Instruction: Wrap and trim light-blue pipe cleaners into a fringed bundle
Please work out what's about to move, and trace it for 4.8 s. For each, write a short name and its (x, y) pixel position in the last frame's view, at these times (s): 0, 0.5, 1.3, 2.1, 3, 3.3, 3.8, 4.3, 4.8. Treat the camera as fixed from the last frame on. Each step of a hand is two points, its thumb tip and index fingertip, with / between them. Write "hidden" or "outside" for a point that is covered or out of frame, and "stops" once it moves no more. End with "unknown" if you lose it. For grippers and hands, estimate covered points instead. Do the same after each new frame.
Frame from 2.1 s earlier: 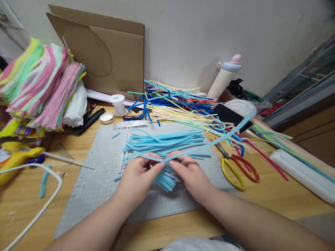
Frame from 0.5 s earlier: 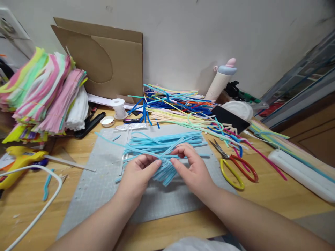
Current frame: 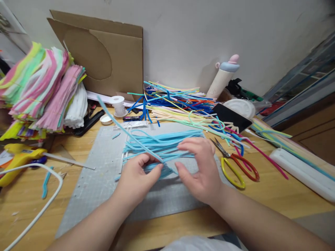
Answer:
light-blue fringed pipe cleaner bundle: (163, 169) (165, 172) (162, 170) (168, 182) (165, 178) (165, 178) (166, 176) (167, 172) (167, 169)
left hand: (162, 164)/(162, 165) (164, 169)/(167, 170) (162, 162)/(161, 162) (169, 169)/(169, 168) (166, 166)/(160, 163) (166, 166)/(160, 164) (168, 168)/(162, 161) (162, 156)/(157, 159) (162, 159)/(159, 160)
right hand: (178, 162)/(177, 151) (173, 168)/(171, 170) (184, 146)/(176, 148) (168, 168)/(169, 164) (165, 165)/(164, 165) (164, 165)/(165, 165) (167, 161)/(167, 162) (169, 159)/(169, 158) (171, 158)/(170, 158)

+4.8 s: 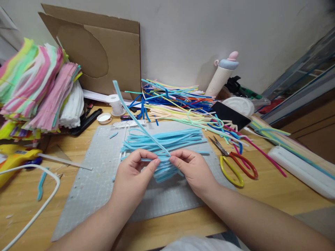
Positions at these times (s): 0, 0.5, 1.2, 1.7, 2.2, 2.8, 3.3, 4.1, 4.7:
light-blue fringed pipe cleaner bundle: (165, 169) (167, 164) (166, 164) (167, 163) (166, 169) (165, 167) (165, 166) (165, 164) (174, 180)
left hand: (160, 159)/(156, 160) (162, 162)/(157, 163) (160, 157)/(158, 159) (163, 162)/(159, 156) (162, 161)/(157, 158) (161, 162)/(157, 161) (162, 160)/(158, 156) (157, 154)/(157, 153) (169, 165)/(167, 163)
right hand: (169, 158)/(168, 157) (173, 155)/(172, 156) (173, 155)/(172, 155) (174, 154)/(173, 154) (171, 153)/(170, 156) (171, 154)/(171, 159) (171, 157)/(172, 159) (170, 157)/(172, 159) (165, 173)/(161, 169)

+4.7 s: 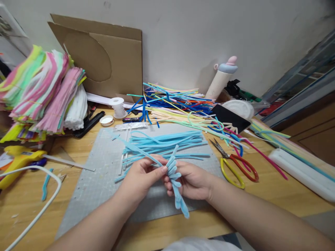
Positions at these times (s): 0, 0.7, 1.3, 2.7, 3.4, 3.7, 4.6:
light-blue fringed pipe cleaner bundle: (175, 181) (163, 172) (161, 177) (165, 191) (167, 195) (168, 197) (168, 199)
scissors with red and yellow handles: (232, 164) (232, 164) (231, 166) (196, 198) (196, 203) (195, 203) (192, 202)
left hand: (170, 167)/(169, 165) (160, 157)/(156, 155) (165, 163)/(162, 161) (172, 175)/(169, 173) (176, 186)/(167, 177) (177, 187)/(168, 179) (178, 189)/(168, 180)
right hand: (167, 174)/(163, 171) (177, 167)/(173, 169) (229, 169)/(233, 163) (184, 205)/(189, 197) (182, 212)/(190, 197) (180, 207)/(191, 197) (177, 204)/(188, 199)

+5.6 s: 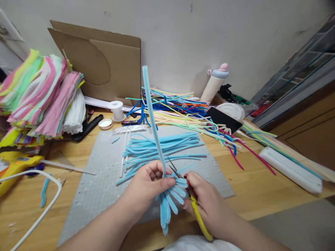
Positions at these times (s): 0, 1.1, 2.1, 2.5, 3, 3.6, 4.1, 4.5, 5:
light-blue fringed pipe cleaner bundle: (171, 195) (159, 169) (158, 188) (158, 185) (158, 184) (157, 184) (162, 186) (164, 184) (166, 187)
scissors with red and yellow handles: (191, 197) (223, 154) (228, 154) stops
single light-blue pipe cleaner: hidden (162, 163) (162, 163) (162, 163) (162, 163) (161, 164) (218, 154) (212, 172) (215, 178)
left hand: (178, 180)/(169, 175) (157, 172)/(164, 171) (156, 201)/(154, 186) (169, 211)/(178, 183) (176, 232)/(174, 182) (175, 232)/(173, 182) (165, 193)/(169, 180) (167, 189)/(173, 179) (167, 190)/(174, 184)
right hand: (179, 198)/(186, 193) (221, 154)/(223, 154) (180, 190)/(180, 193) (181, 187)/(181, 189) (168, 164)/(166, 166) (152, 163)/(153, 165) (188, 155)/(180, 154) (179, 170)/(170, 168) (177, 176)/(173, 179)

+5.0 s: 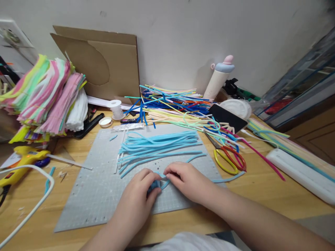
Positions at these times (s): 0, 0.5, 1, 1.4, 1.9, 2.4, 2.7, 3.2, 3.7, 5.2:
left hand: (157, 189)/(163, 183) (156, 187)/(158, 183) (156, 187)/(158, 184) (156, 187)/(158, 185) (157, 184)/(157, 186) (157, 186)/(157, 187) stops
right hand: (168, 176)/(164, 179) (166, 181)/(160, 184) (164, 182)/(161, 185) (160, 182)/(160, 185) (162, 182)/(161, 184) (164, 186)/(158, 186) (164, 184)/(155, 185) (164, 184)/(156, 185) (162, 184)/(159, 183) (160, 185)/(159, 186)

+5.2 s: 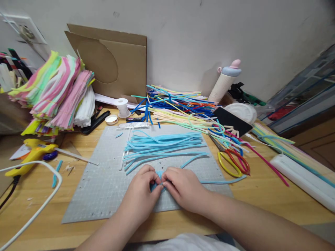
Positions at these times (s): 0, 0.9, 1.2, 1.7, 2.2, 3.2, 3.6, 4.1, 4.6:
light-blue fringed pipe cleaner bundle: (158, 181) (160, 180) (160, 183) (161, 184) (161, 181) (162, 187) (160, 189) (162, 189) (159, 193)
single light-blue pipe cleaner: (204, 182) (205, 181) (205, 181) (206, 180) (207, 180) (200, 173) (203, 167) (204, 169) (205, 177)
left hand: (161, 184)/(161, 187) (160, 183)/(162, 187) (158, 184)/(162, 188) (162, 184)/(160, 184) (163, 185)/(161, 185) (161, 193)/(167, 194) (161, 195)/(163, 190) (163, 196)/(168, 187) (161, 200)/(164, 193)
right hand: (165, 183)/(163, 184) (167, 182)/(166, 183) (168, 182)/(166, 183) (167, 182)/(165, 184) (168, 183)/(165, 186) (171, 192)/(173, 198) (170, 187)/(165, 188) (171, 189)/(168, 191) (168, 191)/(164, 193)

